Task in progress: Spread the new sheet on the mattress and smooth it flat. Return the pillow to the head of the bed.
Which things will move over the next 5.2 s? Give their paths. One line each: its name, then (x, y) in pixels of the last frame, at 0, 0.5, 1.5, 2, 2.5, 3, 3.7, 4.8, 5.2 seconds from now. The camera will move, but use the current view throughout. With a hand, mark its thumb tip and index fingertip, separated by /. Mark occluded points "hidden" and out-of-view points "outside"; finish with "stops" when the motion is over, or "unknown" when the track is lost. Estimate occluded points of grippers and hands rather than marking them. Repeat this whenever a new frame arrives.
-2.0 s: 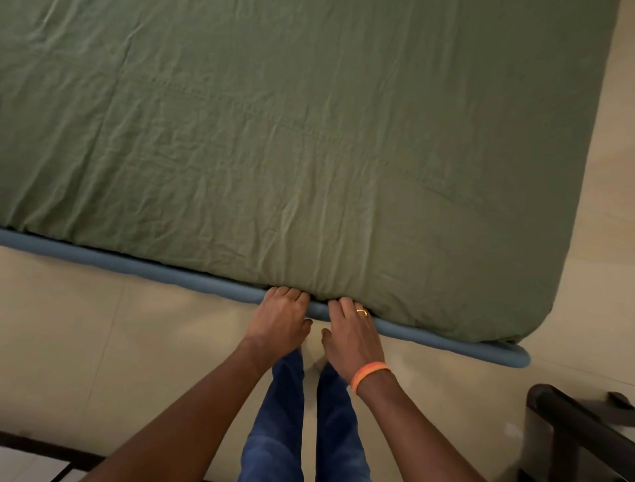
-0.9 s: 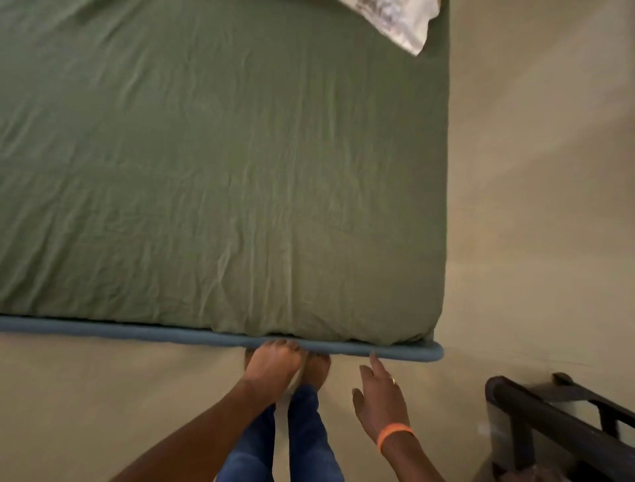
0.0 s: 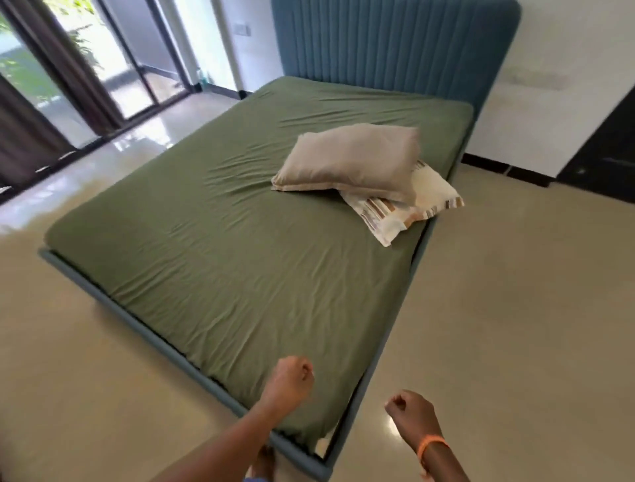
beige pillow: (352, 159) (352, 159) (352, 159) (352, 159) (352, 159) (352, 159) (352, 159) (346, 169) (293, 256)
olive green bed sheet: (253, 224) (253, 224) (260, 263) (262, 287) (272, 289) (269, 267) (294, 131) stops
left hand: (307, 373)/(308, 379) (302, 373)/(302, 374) (294, 359)/(267, 363) (315, 406)/(297, 411) (313, 375)/(289, 376) (347, 415)/(330, 410) (328, 282)/(333, 287) (334, 157)/(337, 164) (285, 256)/(276, 257)
right hand: (386, 407)/(393, 418) (356, 363)/(359, 365) (232, 316)/(225, 296) (287, 393)/(273, 373) (314, 358)/(312, 358) (374, 369)/(352, 348) (362, 203)/(370, 212) (413, 119)/(400, 132) (336, 210)/(325, 202)

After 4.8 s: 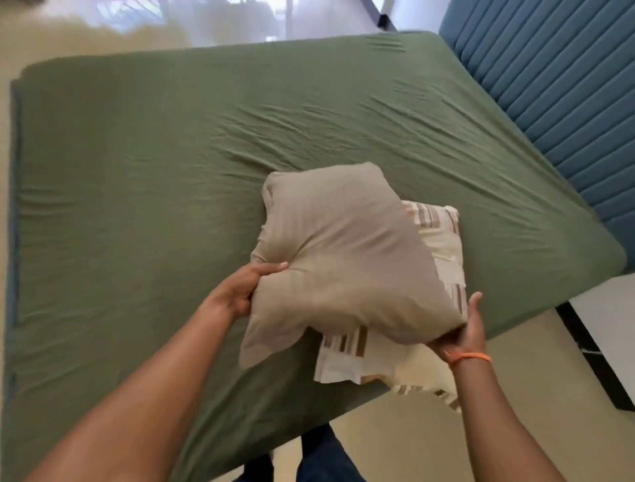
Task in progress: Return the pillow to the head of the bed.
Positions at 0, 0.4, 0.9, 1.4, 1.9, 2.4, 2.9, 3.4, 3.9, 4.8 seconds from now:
beige pillow: (342, 256) (169, 328) (209, 393) stops
cream and brown patterned pillow: (407, 348) (407, 348) (407, 348) (403, 294) (340, 252) (149, 269) (166, 288) stops
olive green bed sheet: (248, 169) (248, 169) (248, 169) (248, 169) (248, 169) (248, 169) (303, 164) (302, 184) (330, 243) (352, 317)
left hand: (289, 269)/(295, 275) (67, 387)/(70, 369) (169, 389)/(168, 383) (395, 303)/(338, 301) (337, 247)/(328, 236) (198, 291)/(182, 283) (321, 259)/(278, 233) (331, 303)/(305, 293) (355, 352)/(330, 329) (356, 395)/(360, 392)
right hand: (472, 291)/(441, 287) (232, 343)/(254, 299) (288, 355)/(291, 357) (443, 309)/(477, 320) (391, 251)/(396, 243) (274, 286)/(280, 285) (299, 184)/(306, 174) (305, 257)/(306, 233) (349, 339)/(345, 312) (395, 375)/(390, 374)

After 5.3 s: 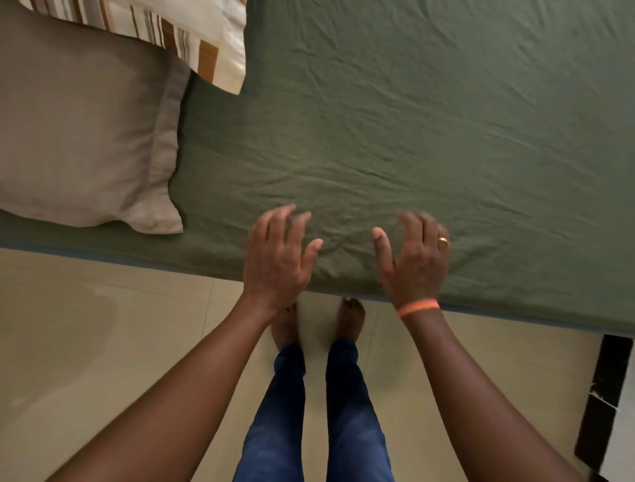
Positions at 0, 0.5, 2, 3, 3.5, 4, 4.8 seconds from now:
olive green bed sheet: (377, 129) (377, 129) (377, 129) (609, 67) outside outside outside
left hand: (315, 239)/(300, 214) (371, 354)/(359, 321) outside outside outside outside outside
right hand: (383, 227)/(402, 220) (441, 371)/(443, 382) outside outside outside outside outside

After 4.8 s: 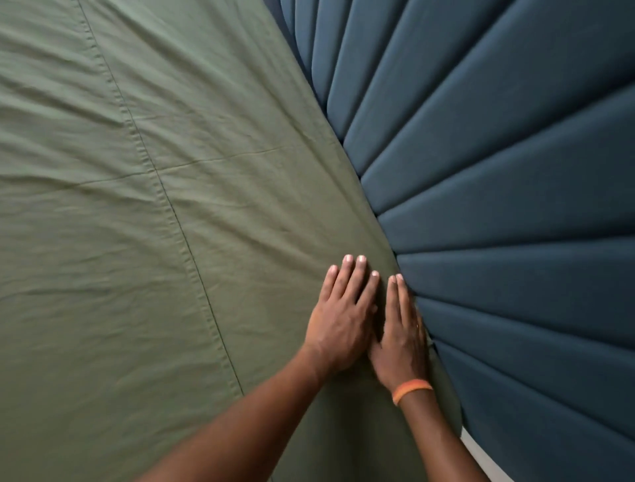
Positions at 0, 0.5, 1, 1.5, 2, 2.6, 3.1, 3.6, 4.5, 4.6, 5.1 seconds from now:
olive green bed sheet: (159, 219) outside outside outside outside outside outside outside (74, 114) (84, 108) (72, 88)
left hand: (369, 309)/(370, 276) (324, 334)/(327, 316) outside unknown
right hand: (367, 319)/(394, 280) (355, 293)/(394, 266) outside outside outside outside outside/(190, 348) (75, 196)/(61, 162) (186, 17)/outside outside outside

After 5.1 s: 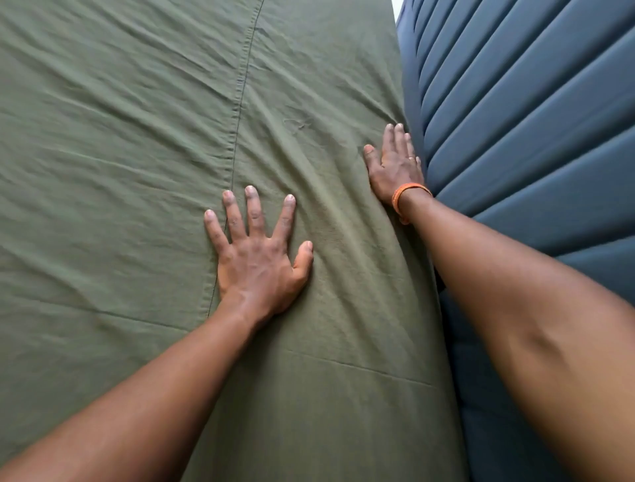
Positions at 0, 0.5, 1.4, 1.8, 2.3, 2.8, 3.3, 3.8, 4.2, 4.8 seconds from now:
olive green bed sheet: (174, 189) (185, 175) (124, 257) outside stops
left hand: (308, 241)/(286, 192) (307, 243)/(285, 195) (308, 298)/(281, 258) outside unknown
right hand: (369, 146)/(389, 125) (408, 127)/(422, 99) (393, 294)/(413, 269) outside unknown

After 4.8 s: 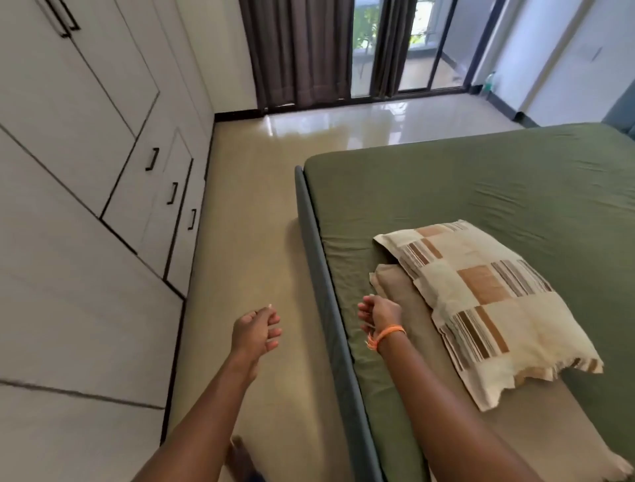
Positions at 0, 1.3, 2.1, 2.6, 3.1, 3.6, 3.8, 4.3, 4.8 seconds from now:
olive green bed sheet: (506, 204) (506, 204) (506, 204) (506, 204) (506, 204) (506, 204) (506, 204) (616, 132) (609, 142)
left hand: (270, 308)/(276, 314) (275, 64)/(277, 68) (391, 29)/(390, 34) (473, 21)/(472, 23) (557, 42)/(557, 44) (611, 93)/(607, 97) (608, 122)/(608, 124) (606, 126)/(604, 127) (588, 129)/(593, 133)
right hand: (367, 302)/(363, 302) (320, 85)/(316, 82) (411, 47)/(409, 43) (480, 41)/(478, 37) (561, 64)/(560, 61) (606, 103)/(598, 107) (603, 122)/(600, 130) (593, 126)/(599, 126) (599, 125)/(602, 127)

